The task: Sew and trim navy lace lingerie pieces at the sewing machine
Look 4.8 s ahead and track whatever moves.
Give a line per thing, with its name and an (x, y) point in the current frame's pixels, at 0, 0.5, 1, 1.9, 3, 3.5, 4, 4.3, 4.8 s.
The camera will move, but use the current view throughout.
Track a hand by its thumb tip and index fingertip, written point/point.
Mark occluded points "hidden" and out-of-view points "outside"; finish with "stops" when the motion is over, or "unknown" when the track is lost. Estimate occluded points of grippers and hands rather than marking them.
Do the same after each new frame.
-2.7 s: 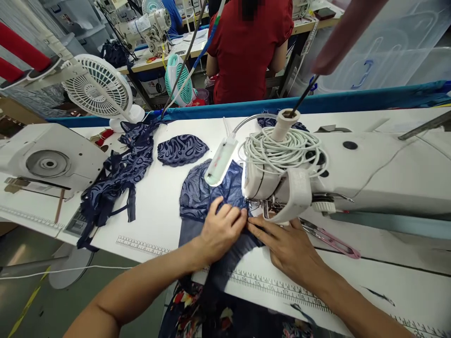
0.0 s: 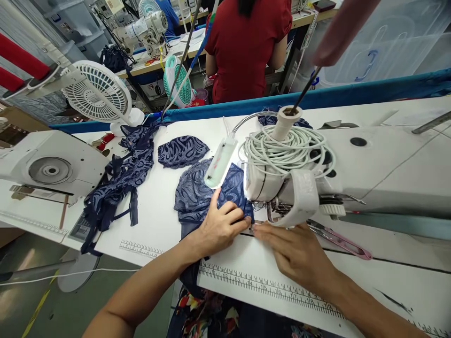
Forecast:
navy lace bra: (209, 205) (205, 203) (201, 190) (158, 244) (217, 242) (217, 233) (213, 223) (202, 251) (171, 284)
left hand: (239, 221)/(248, 223) (230, 221)/(245, 220) (232, 201)/(242, 201) (152, 257)/(151, 239) (249, 224)/(250, 195) (246, 217)/(248, 195) (244, 207)/(248, 184) (230, 228)/(230, 192) (187, 290)/(178, 287)
right hand: (279, 233)/(254, 228) (279, 228)/(254, 216) (279, 222)/(254, 211) (180, 229)/(161, 228) (254, 248)/(245, 245) (254, 242)/(242, 236) (253, 243)/(242, 234) (245, 225)/(238, 215) (145, 201)/(140, 194)

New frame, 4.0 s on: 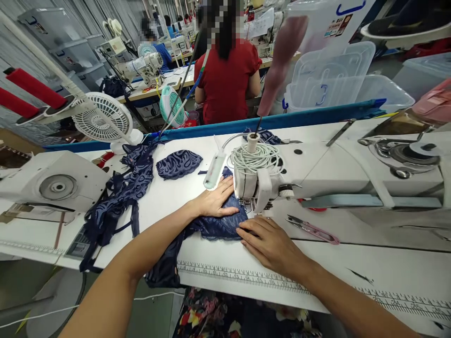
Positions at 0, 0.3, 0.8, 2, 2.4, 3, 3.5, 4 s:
navy lace bra: (211, 226) (202, 253) (183, 268) (192, 195) (195, 192) (196, 191) (195, 187) (196, 184)
left hand: (237, 210)/(239, 190) (226, 229)/(224, 197) (194, 279)/(184, 281) (244, 231)/(240, 197) (244, 226)/(242, 202) (230, 222)/(240, 213) (229, 215)/(241, 206) (229, 211)/(241, 205)
right hand: (247, 239)/(237, 233) (238, 224)/(232, 217) (164, 198)/(157, 195) (241, 253)/(234, 245) (242, 252)/(236, 243) (250, 228)/(240, 221) (254, 229)/(240, 225) (246, 232)/(242, 229)

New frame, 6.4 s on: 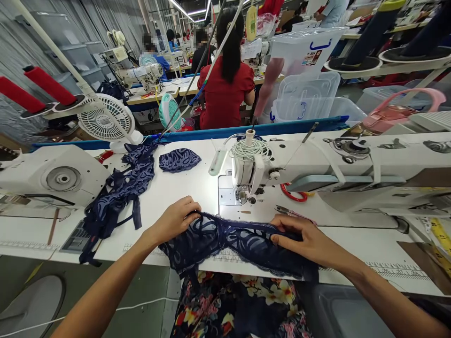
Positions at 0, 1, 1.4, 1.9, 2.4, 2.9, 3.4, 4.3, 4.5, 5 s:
navy lace bra: (229, 237) (226, 225) (223, 229) (227, 231) (229, 217) (236, 218) stops
left hand: (199, 213)/(200, 215) (191, 208)/(193, 210) (192, 210)/(196, 213) (197, 216)/(199, 220) (196, 237)/(197, 229) (229, 240)/(231, 222) (248, 260)/(242, 228) (244, 241)/(238, 221) (241, 231)/(237, 219) (240, 230)/(236, 215)
right hand: (271, 233)/(279, 236) (265, 217)/(267, 214) (269, 217)/(270, 214) (267, 217)/(267, 216) (289, 247)/(279, 239) (251, 227)/(240, 219) (235, 208)/(240, 208) (244, 217)/(235, 216) (241, 220)/(236, 219) (245, 220)/(235, 213)

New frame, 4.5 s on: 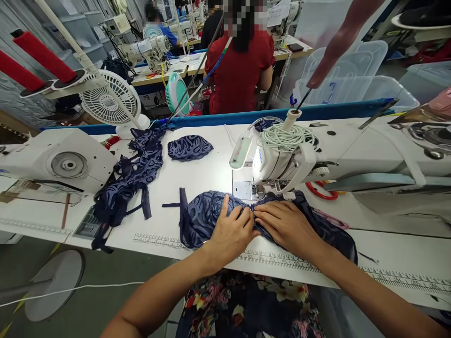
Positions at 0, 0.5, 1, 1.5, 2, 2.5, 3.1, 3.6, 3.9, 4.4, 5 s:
navy lace bra: (254, 215) (253, 215) (254, 216) (264, 228) (263, 230) (264, 236) (262, 236) (262, 237) (252, 218) (254, 215) (266, 223)
pink thread snips: (331, 220) (331, 220) (331, 220) (331, 220) (318, 212) (281, 225) (280, 220) (276, 224) (313, 206) (345, 211) (345, 211)
left hand: (260, 230)/(255, 216) (259, 229)/(254, 211) (252, 220)/(252, 217) (267, 219)/(265, 219) (265, 219)/(264, 219) (272, 227)/(267, 224) (272, 227)/(265, 225) (272, 230)/(266, 228) (254, 209)/(249, 212) (257, 236)/(257, 221) (279, 257)/(270, 226)
right hand: (260, 217)/(254, 215) (265, 218)/(253, 209) (268, 208)/(256, 199) (294, 243)/(282, 234) (328, 215)/(320, 215) (275, 231)/(291, 240) (278, 221)/(294, 235) (272, 227)/(288, 242) (309, 206)/(315, 208) (310, 225)/(296, 213) (269, 206)/(270, 207)

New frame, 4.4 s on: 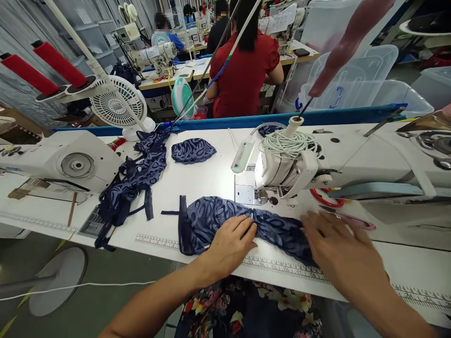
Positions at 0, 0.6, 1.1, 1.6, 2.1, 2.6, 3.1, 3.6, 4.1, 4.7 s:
navy lace bra: (255, 221) (268, 229) (269, 230) (268, 228) (270, 232) (264, 225) stops
left hand: (257, 243)/(258, 227) (280, 265)/(271, 233) (281, 271)/(274, 240) (256, 270)/(260, 249) (262, 235)/(265, 234) (253, 229)/(261, 226) (255, 230)/(262, 225) (252, 230)/(261, 223) (256, 225)/(265, 214) (250, 230)/(258, 224)
right hand: (312, 234)/(298, 220) (271, 212)/(272, 213) (260, 213)/(269, 217) (303, 245)/(296, 237) (284, 224)/(268, 224) (276, 220)/(265, 221) (276, 220)/(264, 218) (283, 230)/(269, 224) (268, 251)/(257, 239) (293, 260)/(281, 242)

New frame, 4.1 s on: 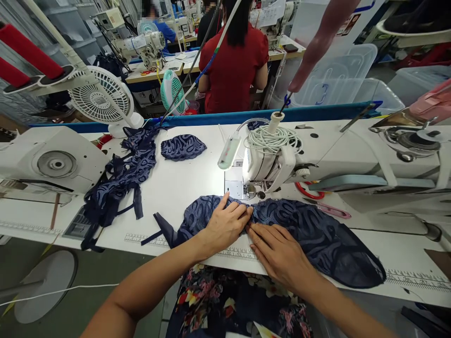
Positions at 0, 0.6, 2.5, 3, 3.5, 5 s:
navy lace bra: (254, 216) (253, 218) outside hidden hidden hidden
navy lace cup piece: (183, 146) (183, 146) (183, 146) (183, 146) (183, 146) (219, 194)
left hand: (244, 219)/(253, 208) (239, 223)/(246, 217) outside/(405, 335) outside (223, 208)/(230, 204) (225, 206)/(227, 203)
right hand: (256, 242)/(245, 232) (278, 249)/(268, 233) unknown

